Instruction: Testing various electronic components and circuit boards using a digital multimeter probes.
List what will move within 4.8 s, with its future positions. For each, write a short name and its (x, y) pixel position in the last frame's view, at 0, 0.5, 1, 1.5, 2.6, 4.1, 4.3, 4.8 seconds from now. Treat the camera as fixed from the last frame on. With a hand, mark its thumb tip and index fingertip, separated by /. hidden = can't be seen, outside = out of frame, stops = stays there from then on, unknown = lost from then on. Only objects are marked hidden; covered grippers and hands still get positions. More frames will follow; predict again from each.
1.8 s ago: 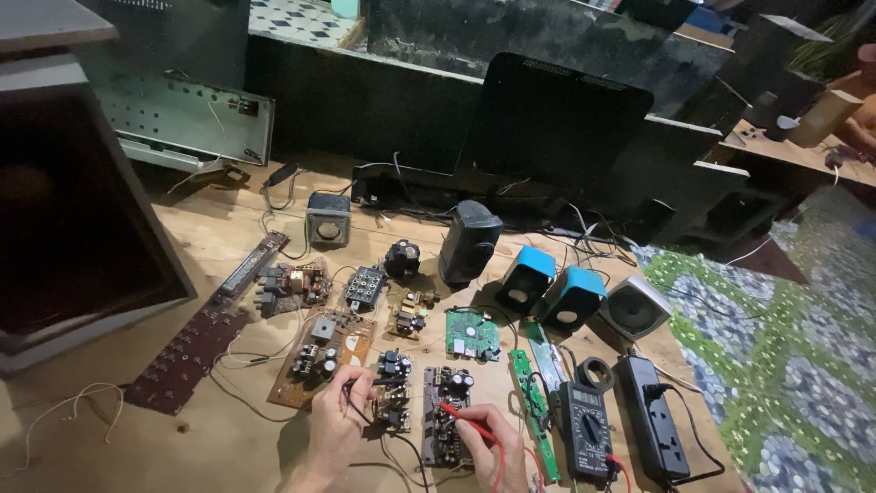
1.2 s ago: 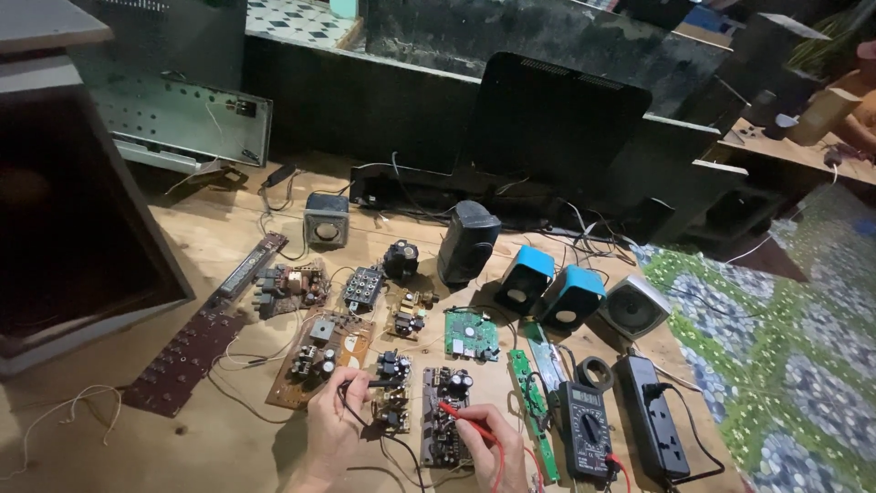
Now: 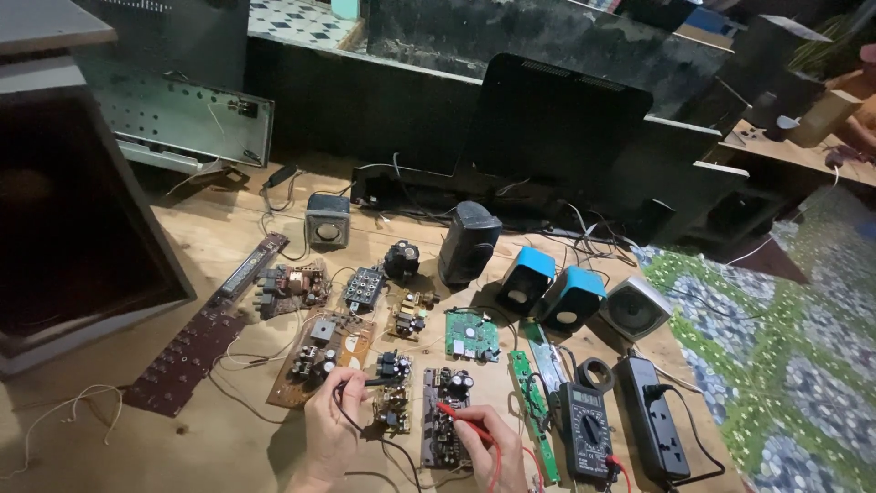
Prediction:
left hand: (358, 377)/(368, 383) (366, 377)/(374, 385) (373, 387)/(381, 384) (382, 393)/(388, 390) (368, 380)/(377, 390) stops

